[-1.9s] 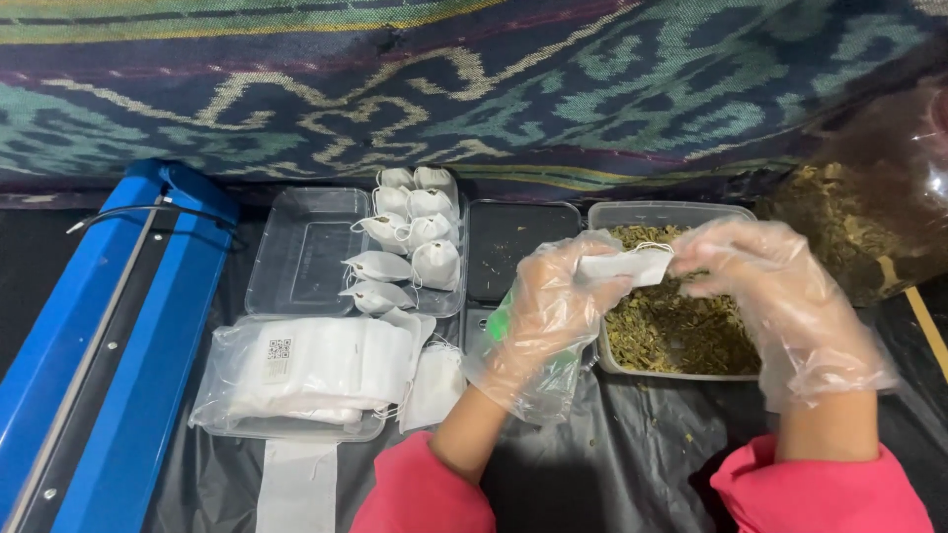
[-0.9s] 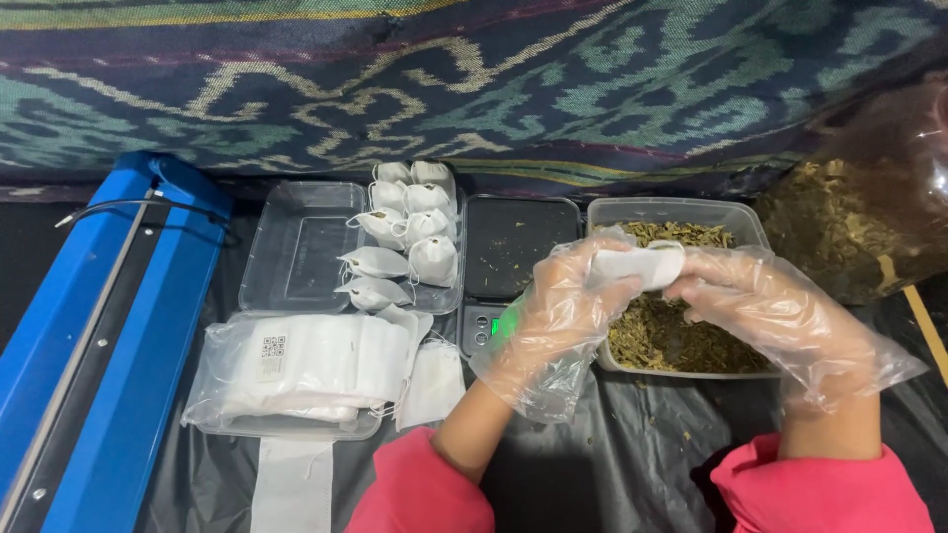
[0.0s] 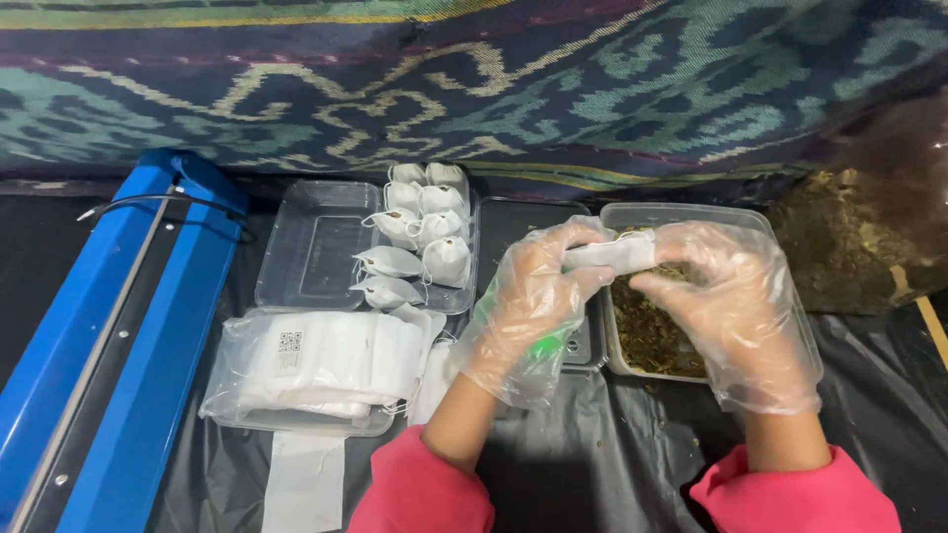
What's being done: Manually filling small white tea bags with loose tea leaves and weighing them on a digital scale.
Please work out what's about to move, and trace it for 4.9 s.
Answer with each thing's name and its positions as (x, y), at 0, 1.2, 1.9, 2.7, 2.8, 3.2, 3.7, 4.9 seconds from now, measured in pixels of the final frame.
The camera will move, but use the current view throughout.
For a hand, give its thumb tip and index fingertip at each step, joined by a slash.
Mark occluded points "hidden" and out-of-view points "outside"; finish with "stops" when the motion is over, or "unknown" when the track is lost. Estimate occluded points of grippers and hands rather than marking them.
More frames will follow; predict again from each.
white drawstring tea bag: (612, 255) (559, 249) (563, 257) (559, 244) (565, 248) (570, 241) (541, 216) (541, 246)
left hand: (611, 271)/(604, 243) (554, 236)/(556, 234) (548, 232)/(556, 232) (564, 245)/(562, 234) (562, 239)/(564, 230) (562, 233)/(560, 228) (536, 229)/(518, 252) (506, 269)/(513, 256)
right hand: (629, 278)/(639, 263) (572, 267)/(572, 241) (567, 248)/(574, 246) (575, 242)/(580, 241) (576, 245)/(578, 243) (576, 249)/(578, 233) (560, 245)/(567, 250) (573, 247)/(573, 246)

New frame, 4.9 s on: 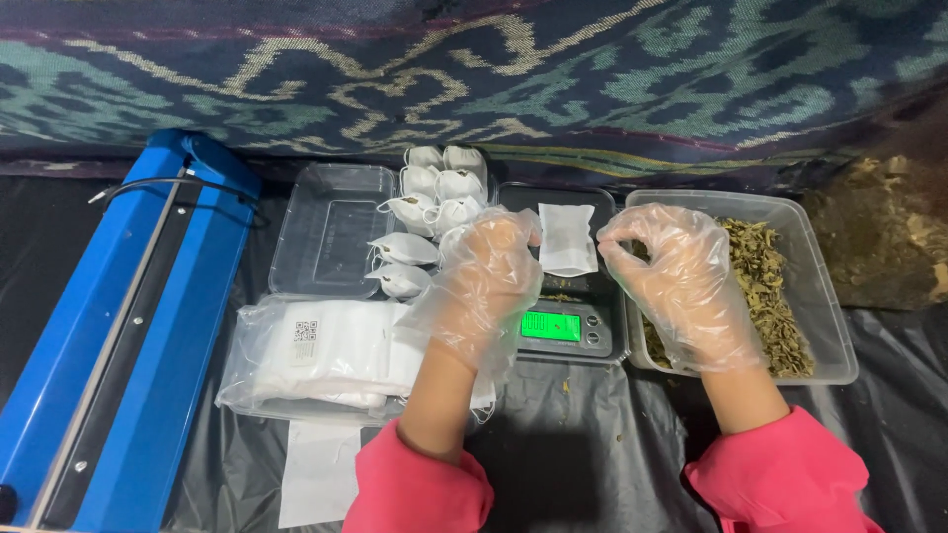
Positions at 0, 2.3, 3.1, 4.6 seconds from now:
white drawstring tea bag: (566, 238) (587, 241) (664, 264) (678, 272)
left hand: (526, 260)/(534, 247) (572, 257)/(568, 258) (651, 285)/(652, 241) (669, 295)/(670, 256)
right hand: (600, 240)/(601, 239) (607, 263)/(595, 243) (686, 273)/(677, 264) (692, 302)/(689, 266)

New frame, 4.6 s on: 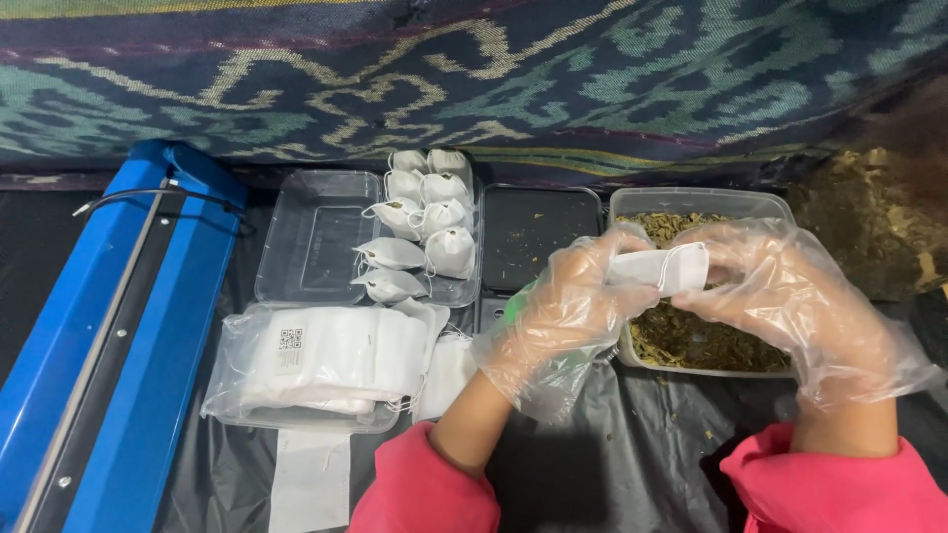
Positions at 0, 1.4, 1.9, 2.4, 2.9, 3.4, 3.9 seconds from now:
white drawstring tea bag: (659, 269) (677, 286) (677, 288) (681, 277) (683, 271) (691, 274) (682, 266)
left hand: (650, 293)/(651, 254) (653, 299)/(670, 268) (643, 298)/(651, 285) (671, 278)/(655, 257) (689, 296)/(642, 228) (697, 310)/(667, 252) (690, 297)/(651, 249)
right hand: (675, 299)/(671, 263) (745, 259)/(736, 228) (720, 294)/(710, 248) (709, 301)/(724, 290) (757, 273)/(762, 239) (766, 256)/(773, 228) (742, 240)/(748, 222)

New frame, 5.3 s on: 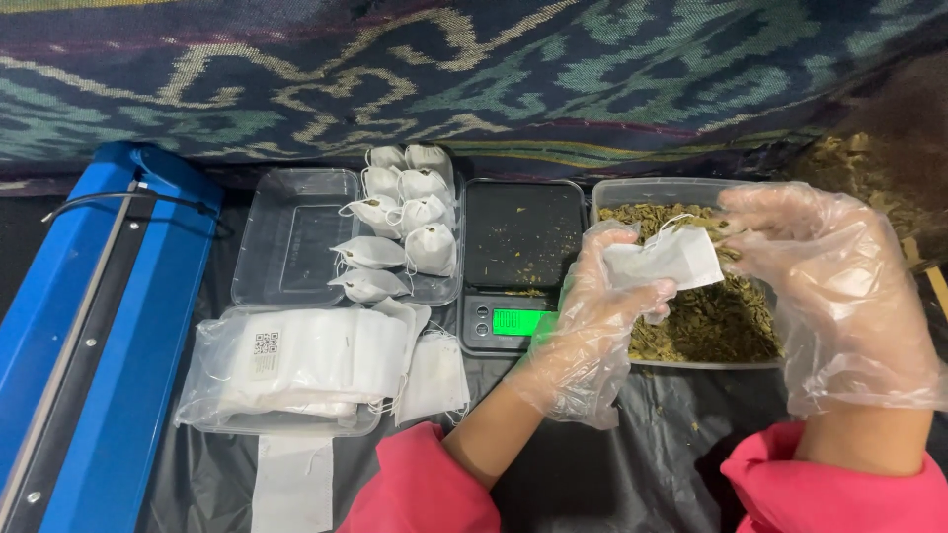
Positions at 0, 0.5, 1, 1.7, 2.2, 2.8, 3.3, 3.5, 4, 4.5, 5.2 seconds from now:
white drawstring tea bag: (665, 262) (664, 258) (693, 271) (696, 270) (682, 269) (683, 280) (681, 277) (679, 279) (679, 278) (672, 256) (674, 259)
left hand: (669, 293)/(631, 238) (666, 296)/(632, 236) (694, 311)/(670, 246) (690, 299)/(674, 278) (685, 302)/(680, 249) (697, 297)/(687, 247) (691, 299)/(682, 255) (695, 295)/(695, 249) (692, 303)/(698, 256) (677, 299)/(663, 242) (666, 299)/(663, 244)
right hand: (721, 249)/(722, 202) (744, 241)/(704, 212) (723, 260)/(734, 208) (717, 230)/(712, 234) (723, 253)/(710, 245) (694, 298)/(676, 275) (696, 294)/(676, 284) (695, 295)/(676, 286) (699, 301)/(671, 271) (757, 235)/(732, 213) (725, 270)/(711, 286)

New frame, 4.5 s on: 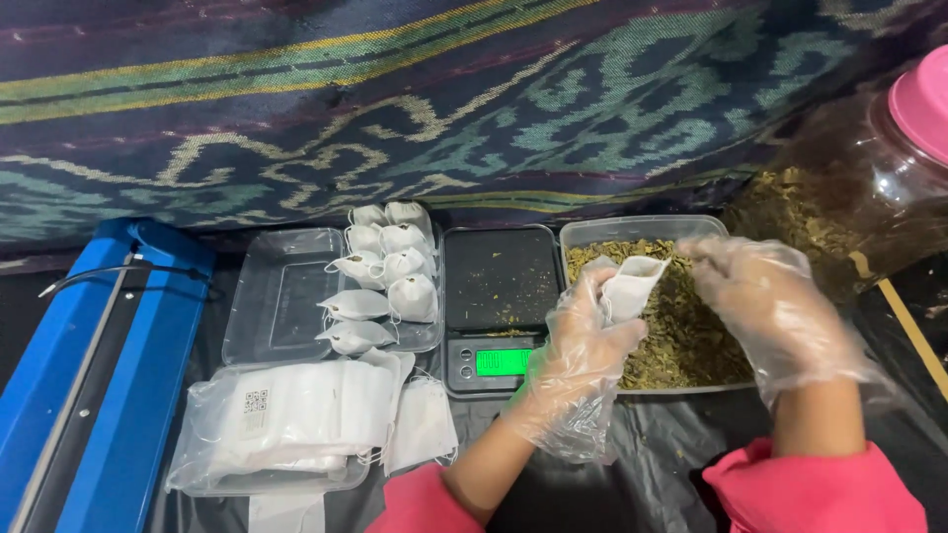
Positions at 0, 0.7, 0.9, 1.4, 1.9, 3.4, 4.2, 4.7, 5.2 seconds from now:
white drawstring tea bag: (631, 289) (632, 291) (635, 291) (648, 299) (649, 308) (643, 306) (644, 306) (640, 307) (622, 292)
left hand: (638, 328)/(622, 276) (629, 329)/(622, 278) (627, 330)/(625, 278) (636, 334)/(638, 284) (636, 339)/(643, 287) (637, 337)/(639, 288) (640, 336)/(636, 282) (647, 334)/(651, 276) (636, 309)/(638, 273)
right hand: (701, 265)/(680, 246) (687, 297)/(677, 313) (682, 300)/(675, 307) (707, 274)/(713, 266) (695, 295)/(681, 291) (696, 290)/(664, 283) (691, 285)/(665, 278) (660, 304)/(645, 296) (642, 288)/(646, 294)

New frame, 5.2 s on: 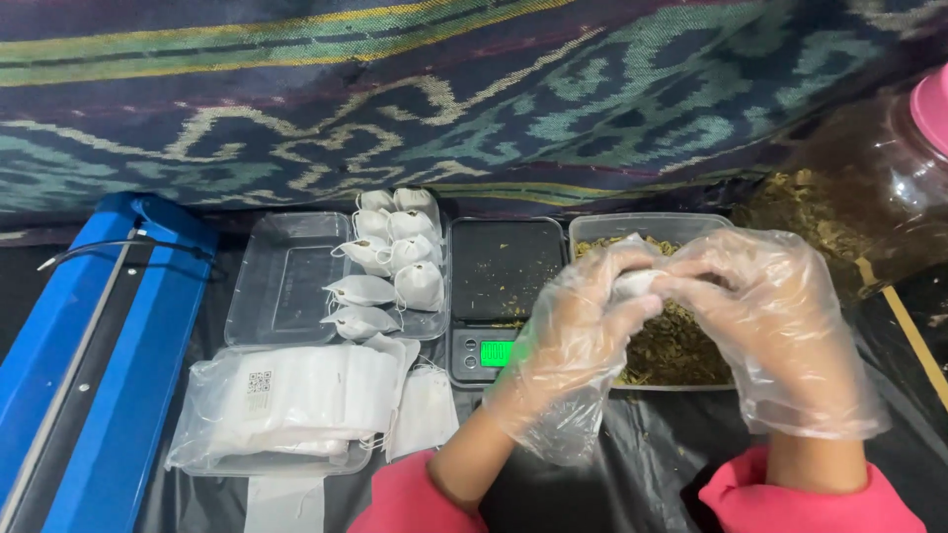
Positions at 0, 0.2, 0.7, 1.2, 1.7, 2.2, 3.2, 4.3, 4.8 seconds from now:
white drawstring tea bag: (637, 284) (602, 261) (507, 263) (509, 272) (509, 272) (508, 270) (542, 285) (571, 277) (572, 279)
left hand: (651, 301)/(654, 266) (602, 261)/(608, 253) (530, 260)/(534, 246) (487, 281)/(496, 263) (467, 295)/(480, 270) (469, 291)/(482, 270) (544, 328)/(545, 257) (556, 309)/(556, 265) (553, 306)/(554, 269)
right hand: (658, 281)/(662, 287) (628, 266)/(623, 270) (527, 272)/(529, 278) (536, 271)/(534, 270) (541, 272)/(537, 271) (540, 277)/(535, 274) (570, 281)/(548, 283) (659, 312)/(632, 287) (676, 289)/(651, 296)

